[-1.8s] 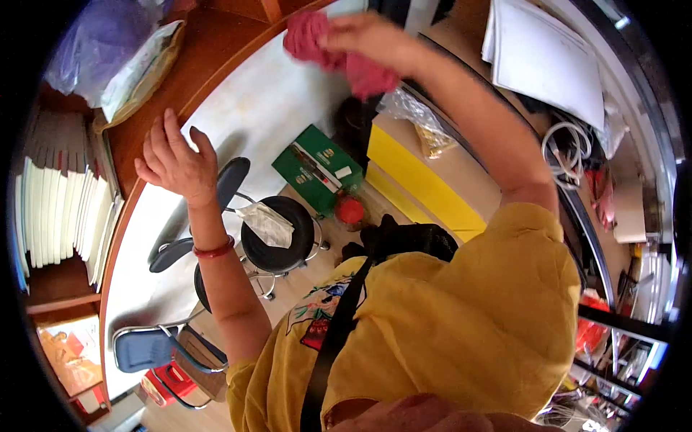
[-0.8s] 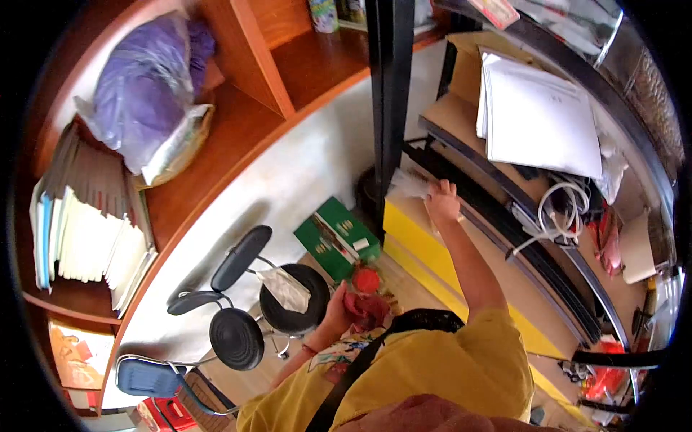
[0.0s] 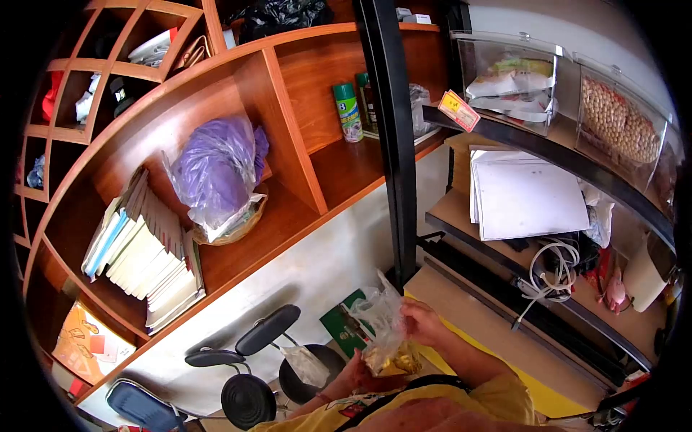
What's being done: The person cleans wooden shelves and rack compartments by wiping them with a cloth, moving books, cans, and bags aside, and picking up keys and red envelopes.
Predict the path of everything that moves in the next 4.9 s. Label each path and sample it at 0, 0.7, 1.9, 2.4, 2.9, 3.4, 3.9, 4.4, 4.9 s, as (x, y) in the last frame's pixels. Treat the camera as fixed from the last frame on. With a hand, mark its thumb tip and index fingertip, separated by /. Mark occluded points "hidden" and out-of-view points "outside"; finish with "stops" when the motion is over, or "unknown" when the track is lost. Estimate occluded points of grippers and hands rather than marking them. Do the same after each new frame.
pink cleaning cloth: (365, 378) (351, 380) (335, 388) hidden hidden hidden hidden (335, 334) (375, 211)
clear plastic bag with gold contents: (385, 333) (379, 350) (378, 239) (322, 137) stops
full black plastic bag: (283, 15) (283, 15) (283, 15) (283, 15) (283, 15) (268, 22) (273, 8) outside (364, 83)
left hand: (357, 348)/(382, 349) (370, 365)/(377, 351) (322, 360)/(328, 351) (303, 356)/(307, 351) (313, 346)/(317, 343) (308, 361)/(309, 358) (301, 360)/(305, 359) (309, 292)/(327, 281) (279, 143)/(352, 121)
right hand: (402, 305)/(396, 305) (358, 311)/(349, 289) (391, 239)/(399, 225) (327, 146)/(327, 123) (325, 75)/(329, 73) (264, 22)/(274, 6) outside outside (468, 17)/(461, 12)

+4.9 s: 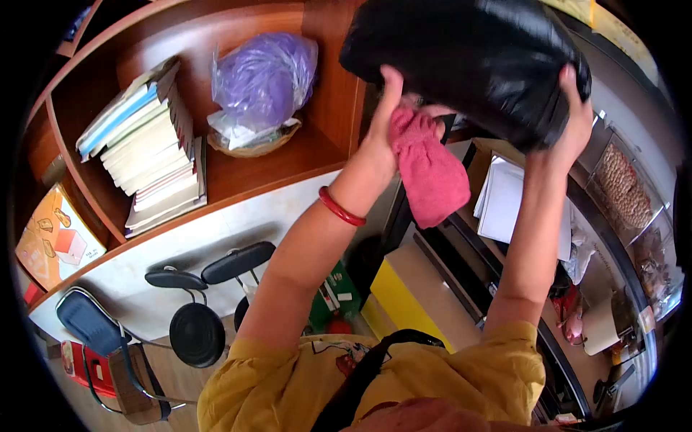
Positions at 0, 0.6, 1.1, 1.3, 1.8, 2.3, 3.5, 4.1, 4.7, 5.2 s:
pink cleaning cloth: (428, 167) (332, 297) (301, 317) (306, 318) (318, 320) (330, 322) (456, 108) outside outside outside
full black plastic bag: (470, 65) (349, 242) (312, 279) (315, 287) (348, 288) (412, 149) hidden (393, 85) stops
left hand: (378, 74)/(430, 87) (317, 231)/(341, 222) (310, 266)/(332, 260) (304, 274)/(326, 268) (338, 273)/(361, 274) (318, 274)/(346, 279) (408, 41)/(413, 45) (366, 105)/(381, 83) (366, 108)/(379, 94) (368, 107)/(378, 94)
right hand: (567, 69)/(561, 60) (378, 275)/(394, 229) (323, 305)/(328, 252) (321, 303)/(326, 263) (369, 271)/(376, 250) (447, 124)/(455, 109) (463, 71)/(453, 65) outside outside outside

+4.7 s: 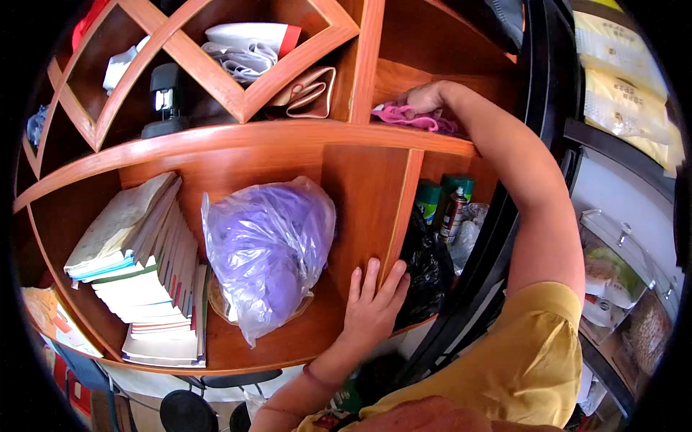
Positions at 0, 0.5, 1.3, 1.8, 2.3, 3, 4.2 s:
small white card: (363, 82) (363, 82) hidden hidden hidden (429, 94) hidden
right hand: (406, 116)/(407, 120) (396, 67)/(388, 82) (400, 122)/(402, 120) (425, 124)/(423, 118) (413, 122)/(412, 122) (435, 84)/(437, 87) (407, 112)/(405, 106)

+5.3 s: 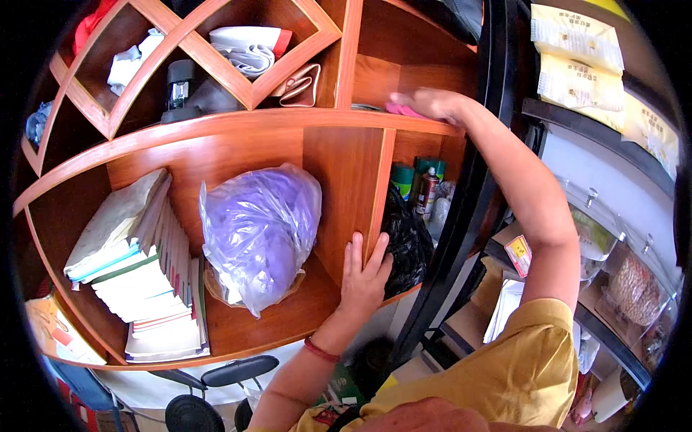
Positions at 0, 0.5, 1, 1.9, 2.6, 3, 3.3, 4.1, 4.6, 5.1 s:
pink cleaning cloth: (404, 109) (356, 97) (379, 76) (332, 350) (308, 388) (314, 400) (317, 407) (308, 417) (300, 418) (303, 424)
full black plastic bag: (405, 243) (405, 243) (405, 243) (405, 243) (387, 247) (416, 245) (465, 266) (508, 99) (467, 59) (382, 74)
left hand: (380, 267)/(389, 257) (381, 267)/(387, 259) (377, 273)/(386, 266) (297, 349)/(322, 327) (281, 384)/(301, 367) (292, 396)/(309, 381) (297, 402)/(314, 389) (288, 414)/(304, 404) (279, 414)/(293, 406) (286, 416)/(308, 411)
right hand: (386, 95)/(397, 112) (347, 98)/(347, 104) (399, 55)/(380, 57) (403, 255)/(386, 245) (402, 246)/(409, 231) (445, 248)/(453, 237) (522, 284)/(512, 263) (603, 95)/(597, 69) (519, 43)/(527, 43) (360, 62)/(375, 46)

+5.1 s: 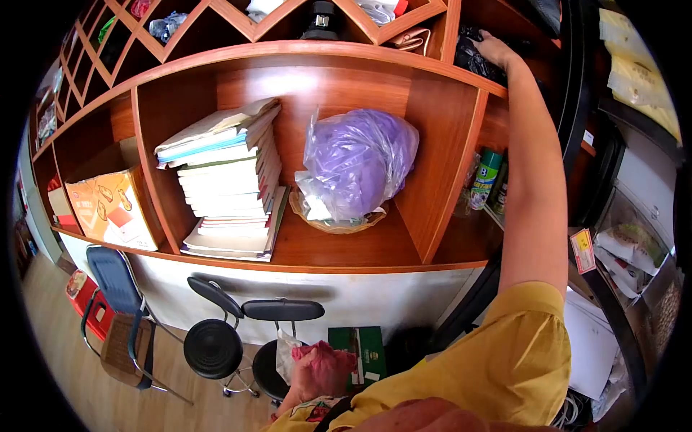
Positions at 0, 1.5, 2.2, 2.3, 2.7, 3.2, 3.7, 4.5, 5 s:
pink cleaning cloth: (324, 365) (271, 301) (184, 108) (188, 77) (231, 85) (213, 91) (195, 98) (408, 91) (402, 81)
full black plastic bag: (481, 56) (494, 67) stops
left hand: (313, 348)/(336, 352) (253, 285)/(274, 265) (171, 260)/(174, 245) (170, 257)/(168, 244) (176, 245)/(173, 229) (188, 241)/(185, 224) stops
right hand: (463, 42)/(476, 32) (299, 304)/(281, 294) (197, 42)/(185, 22) (170, 44)/(171, 31) (197, 48)/(212, 49) unknown

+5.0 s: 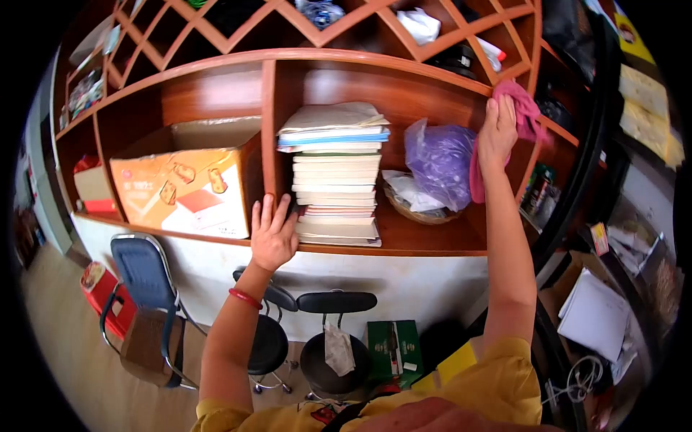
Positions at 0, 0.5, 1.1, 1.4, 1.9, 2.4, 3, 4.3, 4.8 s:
pink cleaning cloth: (512, 119) (326, 104) (280, 74) (293, 60) (263, 88) (256, 89) (247, 90) (131, 67) (171, 94)
left hand: (293, 229)/(294, 213) (292, 229)/(290, 218) (281, 236)/(285, 219) (277, 237)/(283, 223) (283, 235)/(285, 219) unknown
right hand: (489, 102)/(497, 93) (306, 77)/(312, 55) (262, 51)/(272, 54) (269, 57)/(278, 58) (250, 63)/(253, 65) unknown

